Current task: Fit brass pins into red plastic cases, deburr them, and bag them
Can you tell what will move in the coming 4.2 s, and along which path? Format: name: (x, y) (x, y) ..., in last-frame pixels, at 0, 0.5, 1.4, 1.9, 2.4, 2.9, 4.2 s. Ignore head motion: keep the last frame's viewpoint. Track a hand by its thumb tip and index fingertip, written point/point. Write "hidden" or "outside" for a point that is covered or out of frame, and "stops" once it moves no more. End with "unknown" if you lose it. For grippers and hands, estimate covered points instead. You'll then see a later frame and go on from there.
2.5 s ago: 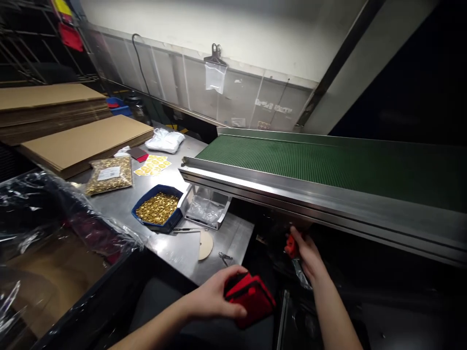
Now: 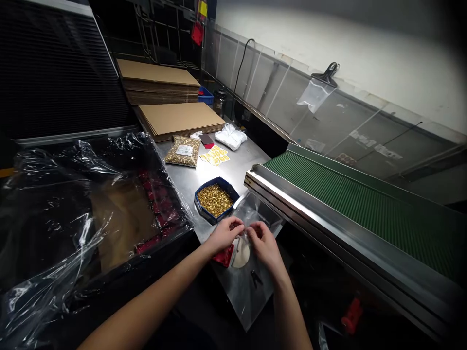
red plastic case: (224, 256) (224, 256) (224, 256) (224, 256) (224, 256) (227, 270) (211, 310)
clear plastic bag: (244, 243) (244, 234) (241, 235) (232, 245) (195, 282) (182, 292) (188, 287)
left hand: (246, 224)/(245, 227) (242, 233)/(240, 223) (228, 231)/(236, 231) (225, 231)/(229, 232) (187, 262)/(185, 269) (185, 271)/(175, 285) (205, 310)/(208, 318)
right hand: (250, 226)/(250, 229) (254, 232)/(255, 239) (252, 222)/(250, 218) (240, 222)/(245, 211) (232, 276)/(230, 260) (232, 294)/(233, 280) (206, 319)/(205, 318)

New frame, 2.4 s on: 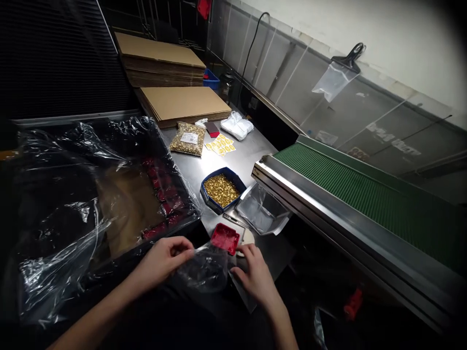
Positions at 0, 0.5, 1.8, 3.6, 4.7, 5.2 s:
red plastic case: (225, 239) (236, 258) (220, 294) (202, 324) (146, 213) (150, 214)
clear plastic bag: (204, 268) (191, 276) (196, 272) (208, 322) (148, 213) (150, 214)
left hand: (197, 250)/(194, 256) (194, 257)/(183, 270) (214, 294)/(217, 301) outside/(217, 303) (154, 210)/(152, 204) unknown
right hand: (239, 263)/(237, 248) (240, 280)/(240, 267) (215, 302)/(213, 300) (226, 327)/(224, 319) unknown

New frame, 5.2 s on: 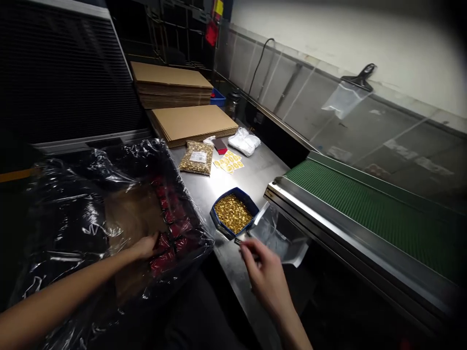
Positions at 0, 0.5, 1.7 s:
handful of brass pins: hidden (231, 212) outside
right hand: (243, 248)/(239, 247) (226, 212)/(229, 214) outside

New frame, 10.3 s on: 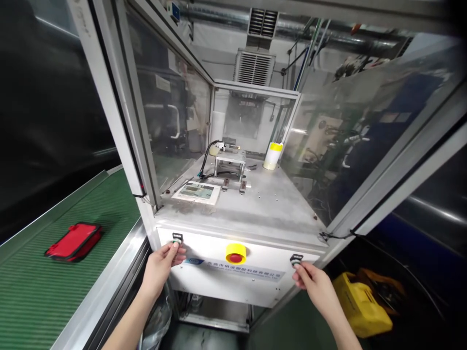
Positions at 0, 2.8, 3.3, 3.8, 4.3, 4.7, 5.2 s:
red plastic case: (74, 241) hidden outside outside outside outside hidden
right hand: (295, 267)/(294, 274) outside unknown

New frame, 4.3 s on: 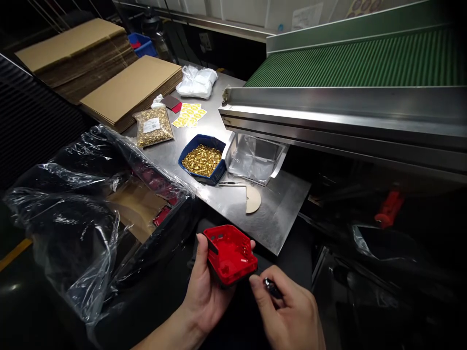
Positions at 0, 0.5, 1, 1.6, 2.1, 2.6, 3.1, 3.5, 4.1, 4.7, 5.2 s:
red plastic case: (229, 254) (229, 255) (227, 255) (226, 253) (226, 252) (224, 255) (231, 294) (233, 300) (236, 308) (235, 310) (264, 317)
small metal clippers: (271, 287) (279, 286) (272, 294) (271, 287) (275, 278) (290, 259) (285, 278) (267, 275) (267, 278) (296, 265) (294, 257)
left hand: (205, 234)/(238, 237) (200, 236)/(237, 235) (200, 237)/(236, 234) (203, 237)/(234, 233) (202, 236)/(231, 233) (195, 239)/(231, 233) outside/(219, 245) unknown
right hand: (251, 279)/(257, 296) (260, 279)/(260, 294) (254, 284)/(252, 296) (255, 278)/(253, 288) (262, 270)/(258, 280) (277, 253)/(279, 266) (288, 291)/(281, 269) (269, 288)/(267, 269) (271, 294)/(265, 272) (292, 273)/(289, 261) (288, 263)/(283, 250)

